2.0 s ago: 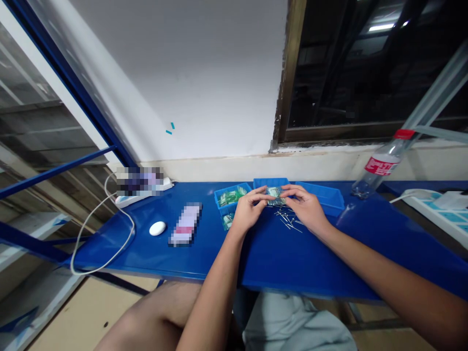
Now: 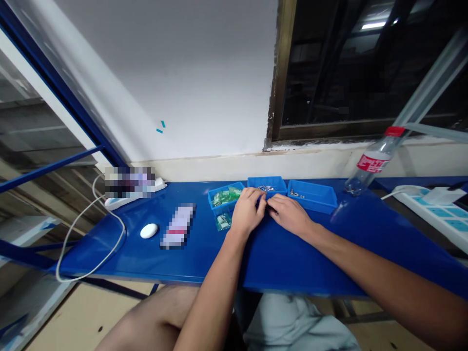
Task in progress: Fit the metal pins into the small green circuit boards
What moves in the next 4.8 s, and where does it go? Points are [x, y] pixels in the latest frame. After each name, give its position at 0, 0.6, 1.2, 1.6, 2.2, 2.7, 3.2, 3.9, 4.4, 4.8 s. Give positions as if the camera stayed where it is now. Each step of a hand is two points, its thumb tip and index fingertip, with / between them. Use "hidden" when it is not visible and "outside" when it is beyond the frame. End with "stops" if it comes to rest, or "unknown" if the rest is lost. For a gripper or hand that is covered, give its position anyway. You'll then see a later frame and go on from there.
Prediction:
thin metal pin: hidden [269, 199] [270, 200] [271, 202] [270, 200] [272, 207] [269, 200] [278, 184] hidden hidden
left hand: [265, 197]/[270, 196] [269, 199]/[270, 196] [269, 202]/[267, 200] [271, 204]/[268, 197] [272, 204]/[271, 195] [270, 212]/[273, 193] [269, 199]/[264, 184] [268, 207]/[271, 204] stops
right hand: [271, 208]/[267, 212] [273, 204]/[270, 203] [275, 203]/[269, 203] [276, 205]/[270, 204] [274, 205]/[270, 203] [275, 207]/[275, 209] [271, 204]/[268, 209] [277, 187]/[276, 199] [280, 210]/[271, 212] [277, 205]/[270, 208]

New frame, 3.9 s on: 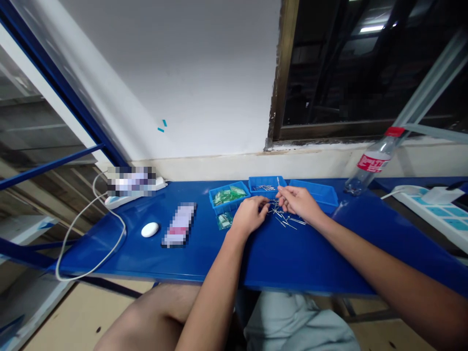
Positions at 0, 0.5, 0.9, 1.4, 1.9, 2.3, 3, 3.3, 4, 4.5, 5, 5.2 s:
left hand: [269, 206]/[272, 204] [266, 206]/[271, 204] [266, 205]/[270, 204] [267, 202]/[273, 197] [270, 205]/[270, 197] [273, 205]/[272, 194] [269, 205]/[266, 188] [271, 212]/[275, 193] [273, 200]/[269, 189] [272, 212]/[278, 208] [261, 204]/[267, 201] [261, 204]/[267, 201]
right hand: [278, 186]/[277, 198] [281, 209]/[271, 211] [278, 204]/[271, 207] [275, 206]/[268, 204] [276, 205]/[268, 205] [278, 206]/[270, 201] [273, 206]/[271, 205] [277, 207]/[277, 210] [271, 204]/[272, 206] [276, 196]/[274, 199] [270, 213]/[266, 209] [270, 216]/[264, 215]

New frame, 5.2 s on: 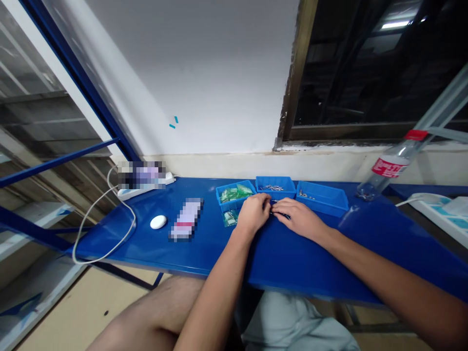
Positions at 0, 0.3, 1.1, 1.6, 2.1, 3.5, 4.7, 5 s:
left hand: [267, 203]/[273, 201] [268, 204]/[273, 202] [276, 200]/[272, 186] [277, 201]/[277, 197] [277, 200]/[277, 196] [276, 199]/[271, 187] [270, 206]/[275, 204] [272, 203]/[275, 200]
right hand: [276, 216]/[269, 214] [276, 211]/[270, 211] [283, 204]/[272, 193] [279, 204]/[278, 202] [282, 209]/[276, 196] [276, 206]/[276, 207] stops

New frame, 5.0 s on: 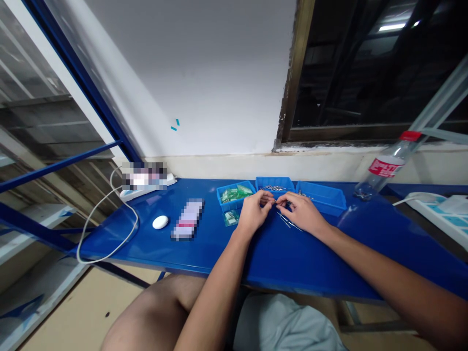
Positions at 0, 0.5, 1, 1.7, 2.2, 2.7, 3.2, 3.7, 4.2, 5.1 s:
left hand: [271, 203]/[274, 199] [274, 203]/[275, 196] [279, 204]/[278, 200] [278, 211]/[281, 193] [277, 200]/[273, 191] [274, 199]/[276, 198] [275, 205]/[275, 203] [274, 204]/[268, 191] [274, 205]/[270, 195] [283, 208]/[279, 201]

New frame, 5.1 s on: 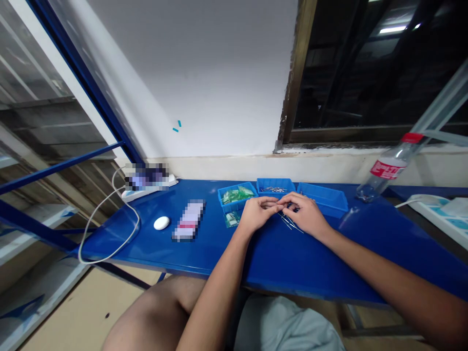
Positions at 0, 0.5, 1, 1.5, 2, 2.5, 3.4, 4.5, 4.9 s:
thin metal pin: [280, 204] [275, 204] [277, 208] [279, 205] [276, 200] [283, 194] hidden hidden hidden
left hand: [285, 209]/[280, 202] [274, 208]/[273, 190] [278, 212]/[279, 189] [275, 212]/[280, 198] [271, 199]/[270, 186] [284, 221]/[287, 218] [274, 209]/[277, 206] [278, 202]/[282, 207] [273, 202]/[277, 200]
right hand: [281, 207]/[278, 206] [278, 206]/[275, 202] [278, 209]/[279, 209] [282, 207]/[281, 209] [281, 199]/[277, 204] [283, 195]/[283, 208] [281, 207]/[278, 207] [281, 206]/[278, 204] [284, 200]/[281, 197]

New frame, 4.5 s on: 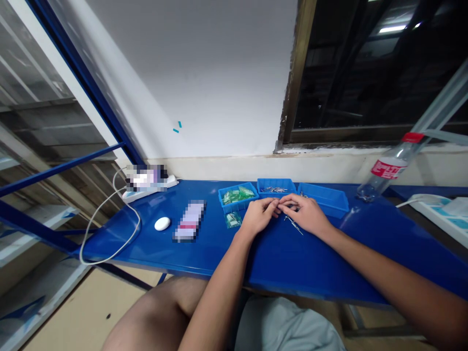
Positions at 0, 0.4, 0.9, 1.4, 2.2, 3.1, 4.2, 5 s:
left hand: [279, 202]/[283, 208] [274, 202]/[278, 201] [277, 207]/[278, 206] [277, 208]/[279, 208] [276, 206]/[273, 190] [275, 202]/[275, 196] [276, 207]/[275, 197] [276, 206]/[279, 204]
right hand: [281, 206]/[279, 204] [285, 200]/[282, 197] [283, 206]/[281, 207] [284, 210]/[281, 208] [280, 209]/[277, 205] [282, 197]/[280, 201] [282, 207]/[280, 207] [284, 202]/[283, 201]

